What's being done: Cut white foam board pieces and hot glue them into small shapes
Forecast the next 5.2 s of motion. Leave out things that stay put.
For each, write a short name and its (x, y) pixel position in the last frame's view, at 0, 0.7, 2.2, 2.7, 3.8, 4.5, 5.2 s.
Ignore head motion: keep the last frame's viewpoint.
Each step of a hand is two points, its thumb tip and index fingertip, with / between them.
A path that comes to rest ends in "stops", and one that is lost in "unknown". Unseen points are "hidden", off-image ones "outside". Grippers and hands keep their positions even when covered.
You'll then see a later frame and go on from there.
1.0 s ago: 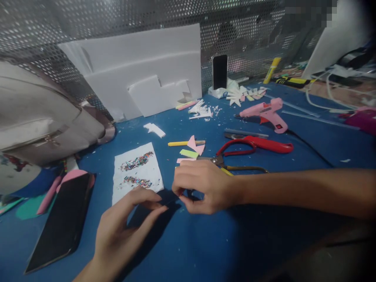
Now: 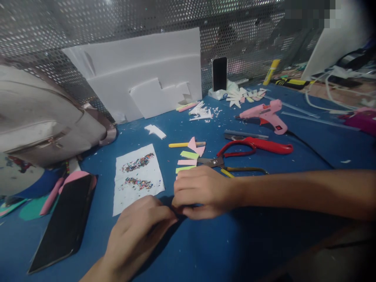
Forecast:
left hand: (171, 218)/(175, 219) (144, 183)/(149, 178) (133, 176)/(136, 176) (135, 174)/(135, 176) (136, 178)/(138, 179) (135, 175)/(134, 176) (163, 200)/(162, 198)
right hand: (182, 210)/(178, 209) (180, 201)/(180, 203) (179, 200)/(180, 202) (180, 199)/(180, 201) (180, 199)/(180, 203) (180, 199)/(180, 201) (179, 194)/(180, 196)

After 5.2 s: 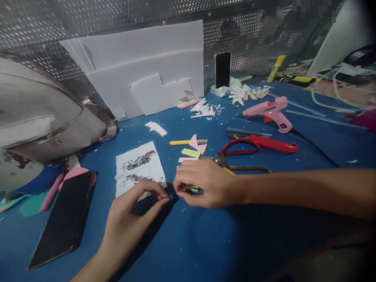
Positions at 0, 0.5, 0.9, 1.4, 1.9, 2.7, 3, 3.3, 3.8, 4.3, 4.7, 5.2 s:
left hand: (165, 198)/(163, 196) (164, 197)/(162, 196) (165, 198)/(165, 197) (168, 203)/(169, 204) (170, 205)/(170, 206) (165, 204)/(170, 211) (165, 204)/(172, 212) (133, 180)/(137, 177) (131, 178)/(132, 179) (132, 179)/(133, 180) (130, 179)/(131, 176) (163, 201)/(164, 204)
right hand: (180, 192)/(182, 194) (181, 191)/(182, 193) (181, 191)/(182, 194) (180, 198)/(179, 200) (182, 193)/(182, 196) (179, 200)/(180, 201) (179, 198)/(181, 197) (179, 196)/(181, 197) (179, 194)/(181, 197) (180, 194)/(181, 197) (179, 194)/(181, 196) (181, 193)/(185, 195)

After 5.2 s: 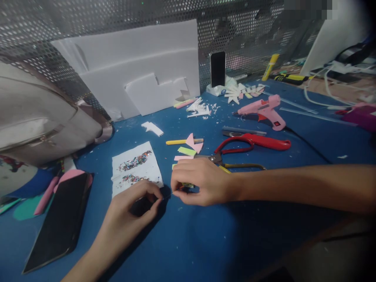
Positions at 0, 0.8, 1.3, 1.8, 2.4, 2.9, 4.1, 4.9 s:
thin beading string: hidden hidden hidden (173, 198) (170, 200) (171, 194) (169, 197) (162, 191)
left hand: (159, 200)/(160, 204) (159, 201)/(161, 205) (159, 201)/(161, 205) (163, 202)/(165, 205) (164, 202)/(163, 198) (158, 199)/(166, 197) (157, 199)/(163, 201) (145, 191)/(152, 191)
right hand: (176, 192)/(180, 193) (176, 192)/(180, 193) (176, 193)/(180, 195) (176, 195)/(179, 197) (173, 197)/(173, 197) (178, 191)/(179, 194) (175, 199)/(176, 197) (183, 158)/(173, 161)

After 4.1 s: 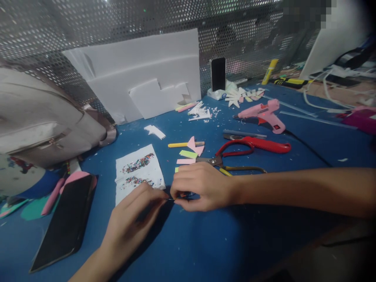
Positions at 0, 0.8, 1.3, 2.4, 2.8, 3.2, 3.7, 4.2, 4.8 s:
green triangular foam piece: hidden (182, 186) (184, 187) (188, 170) (190, 177) (192, 177) (192, 179) (188, 177) (182, 179)
thin beading string: (171, 199) (165, 193) (173, 186) (177, 168) (177, 167) (180, 169) (181, 167) (178, 167) (175, 168)
left hand: (160, 201)/(166, 203) (148, 192)/(155, 192) (161, 187)/(165, 191) (181, 174)/(178, 177) (176, 170)/(173, 173) (180, 170)/(180, 173) (179, 170)/(179, 171) (176, 170)/(176, 169) (172, 169)/(171, 168)
right hand: (177, 200)/(178, 199) (185, 160)/(175, 164) (186, 200)/(180, 184) (190, 166)/(181, 165) (183, 169)/(182, 165) (185, 167)/(185, 169) (189, 167)/(187, 169) (187, 163)/(185, 165) (183, 172)/(183, 174)

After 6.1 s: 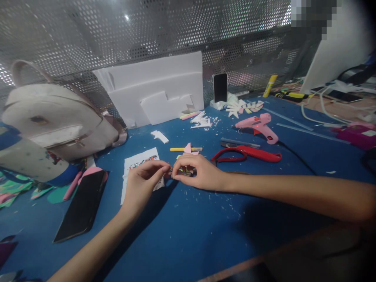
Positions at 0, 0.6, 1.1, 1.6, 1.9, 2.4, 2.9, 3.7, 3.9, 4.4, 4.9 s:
left hand: (168, 168)/(169, 168) (167, 168)/(167, 166) (170, 169)/(170, 169) (168, 168)/(168, 167) (168, 167)/(167, 166) (169, 167)/(166, 163) (167, 167)/(164, 163) (173, 179)/(173, 182) (181, 190)/(181, 189) (179, 189)/(182, 193) (166, 171)/(165, 173)
right hand: (177, 177)/(175, 178) (177, 178)/(174, 178) (177, 177)/(175, 179) (178, 178)/(175, 181) (179, 179)/(176, 181) (178, 178)/(175, 180) (177, 172)/(176, 173) (177, 168)/(177, 170) stops

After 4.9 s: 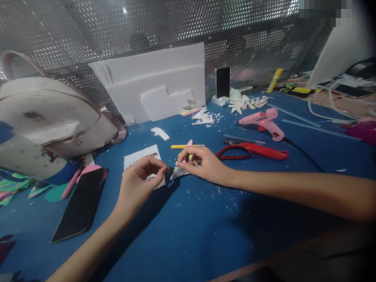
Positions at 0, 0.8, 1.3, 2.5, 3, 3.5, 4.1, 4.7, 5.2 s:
green triangular foam piece: (178, 172) (178, 174) (177, 174) (176, 177) (176, 177) (182, 184) (182, 184) (182, 184) hidden
thin beading string: (172, 168) (174, 169) (173, 170) (174, 172) (174, 172) (181, 179) (182, 180) (183, 180) hidden
left hand: (168, 170)/(167, 171) (168, 170)/(167, 169) (167, 170)/(167, 170) (170, 173)/(171, 176) (171, 170)/(171, 173) (169, 168)/(170, 171) (171, 172)/(172, 176) (165, 167)/(164, 171) (188, 189)/(189, 191)
right hand: (180, 165)/(180, 167) (182, 168)/(180, 171) (182, 168)/(180, 171) (180, 172)/(180, 174) (180, 173)/(178, 175) (178, 175)/(175, 172) (177, 173)/(178, 175) (179, 171)/(179, 174) (180, 166)/(180, 169)

